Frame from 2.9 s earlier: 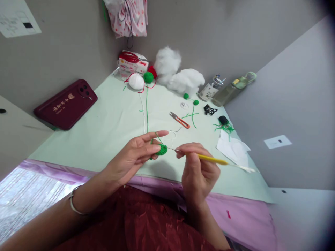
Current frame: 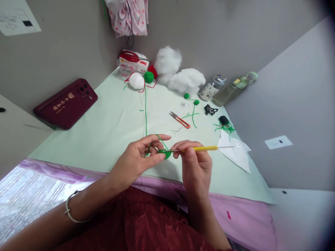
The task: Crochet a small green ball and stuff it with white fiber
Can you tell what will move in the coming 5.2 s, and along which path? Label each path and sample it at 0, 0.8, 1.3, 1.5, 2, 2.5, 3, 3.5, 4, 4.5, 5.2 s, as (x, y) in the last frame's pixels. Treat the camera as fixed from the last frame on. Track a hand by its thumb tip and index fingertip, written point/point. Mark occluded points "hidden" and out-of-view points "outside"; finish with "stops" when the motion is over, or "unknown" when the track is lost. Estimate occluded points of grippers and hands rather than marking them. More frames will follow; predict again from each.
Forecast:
yellow-handled crochet hook: (202, 149) (207, 166) (205, 155) (198, 147) (200, 148) (205, 171) (198, 156) (201, 153) (203, 147) (209, 155) (199, 174)
left hand: (166, 155)/(170, 139) (166, 147)/(169, 134) (169, 154)/(171, 134) (170, 157)/(175, 139) (169, 154)/(171, 137) (165, 153)/(168, 136) (170, 153)/(171, 136) (168, 151)/(172, 138) (168, 155)/(170, 137) (166, 156)/(170, 137) (168, 151)/(170, 134)
right hand: (188, 147)/(179, 150) (183, 155)/(174, 152) (187, 151)/(179, 153) (191, 146)/(183, 152) (189, 146)/(180, 149) (178, 160)/(170, 157) (181, 151)/(173, 150) (184, 149)/(177, 149) (190, 146)/(182, 150) (189, 153)/(180, 155) (178, 160)/(173, 154)

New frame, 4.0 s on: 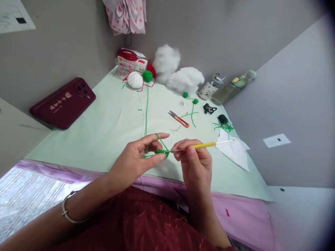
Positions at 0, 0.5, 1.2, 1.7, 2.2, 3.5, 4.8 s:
yellow-handled crochet hook: (202, 146) (207, 154) (198, 173) (200, 154) (198, 153) (208, 151) (202, 169)
right hand: (188, 144)/(180, 149) (187, 152)/(178, 154) (176, 159)/(172, 153) (182, 150)/(175, 150) (182, 148)/(174, 149) (188, 149)/(180, 149) (179, 155)/(171, 151)

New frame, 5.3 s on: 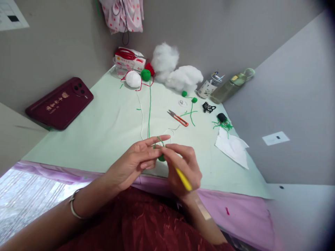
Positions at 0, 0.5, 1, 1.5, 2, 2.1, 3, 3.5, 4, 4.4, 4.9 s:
small green crochet piece: (162, 157) (164, 153) (162, 151) (161, 150) (160, 153) (163, 155) (165, 158) (164, 155) (162, 153) (164, 155) (163, 155)
yellow-handled crochet hook: (183, 179) (197, 146) (205, 158) (199, 166) (208, 152) (207, 152) (191, 151) (201, 147) (174, 187) (200, 149) (201, 148)
left hand: (165, 147)/(169, 136) (166, 152)/(167, 135) (163, 152)/(166, 134) (162, 151)/(165, 134) (164, 149)/(166, 131) (166, 151)/(168, 132) (166, 157)/(162, 124) (164, 153)/(162, 128) (168, 155)/(161, 129) (167, 153)/(170, 135) (167, 153)/(166, 133)
right hand: (171, 155)/(166, 149) (182, 145)/(175, 147) (180, 153)/(172, 153) (171, 158)/(163, 156) (192, 151)/(183, 151) (191, 149)/(184, 150) (172, 150)/(170, 148) (182, 147)/(177, 149) (165, 160)/(158, 156) (183, 148)/(175, 149) (184, 148)/(177, 150)

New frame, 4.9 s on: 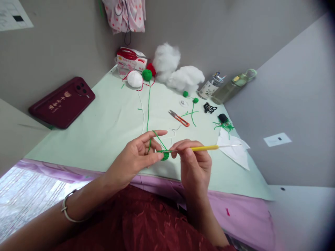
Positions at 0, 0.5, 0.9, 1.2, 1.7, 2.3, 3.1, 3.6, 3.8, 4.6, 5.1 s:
yellow-handled crochet hook: (203, 149) (174, 190) (203, 152) (202, 155) (198, 151) (202, 146) (206, 148) (207, 148) (210, 154) (202, 155) (203, 152)
right hand: (186, 148)/(178, 150) (166, 163)/(159, 158) (187, 150)/(181, 152) (181, 152)/(176, 151) (182, 149)/(177, 150) (189, 146)/(182, 149) (191, 147)/(183, 150) (192, 148)/(182, 151) (189, 152)/(181, 153) (184, 150)/(176, 150) (183, 149)/(177, 148)

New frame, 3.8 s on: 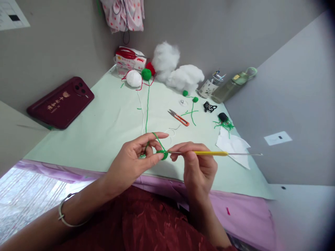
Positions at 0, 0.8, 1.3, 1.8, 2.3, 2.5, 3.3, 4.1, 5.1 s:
yellow-handled crochet hook: (209, 153) (202, 155) (202, 152) (204, 148) (190, 188) (205, 167) (208, 154) (194, 144) hidden
left hand: (164, 153)/(167, 137) (167, 151)/(170, 135) (166, 148)/(171, 137) (166, 153)/(169, 139) (162, 150)/(165, 137) (162, 151)/(166, 137) (164, 149)/(170, 136) (170, 154)/(172, 144) unknown
right hand: (188, 152)/(180, 152) (183, 150)/(175, 149) (182, 148)/(176, 148) (186, 148)/(178, 150) (170, 161)/(163, 159) (176, 159)/(169, 157) (187, 151)/(178, 151) (183, 142)/(174, 147) unknown

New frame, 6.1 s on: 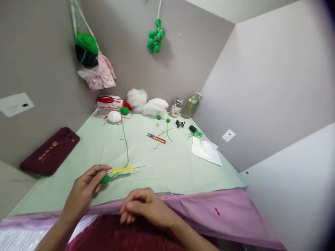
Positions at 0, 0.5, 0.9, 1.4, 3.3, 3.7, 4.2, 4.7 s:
small green crochet piece: hidden (106, 179) (106, 180) (105, 179) (136, 138) (136, 139) (141, 144) (144, 132)
yellow-handled crochet hook: hidden (123, 173) (123, 173) (125, 170) (146, 135) (149, 130) (159, 138) (162, 125)
right hand: (120, 216)/(115, 230) (133, 196)/(130, 200) (133, 194)/(129, 199) (129, 192)/(127, 189) (140, 133)/(136, 140) (139, 130)/(132, 130) (144, 140)/(139, 138) (151, 125)/(147, 126)

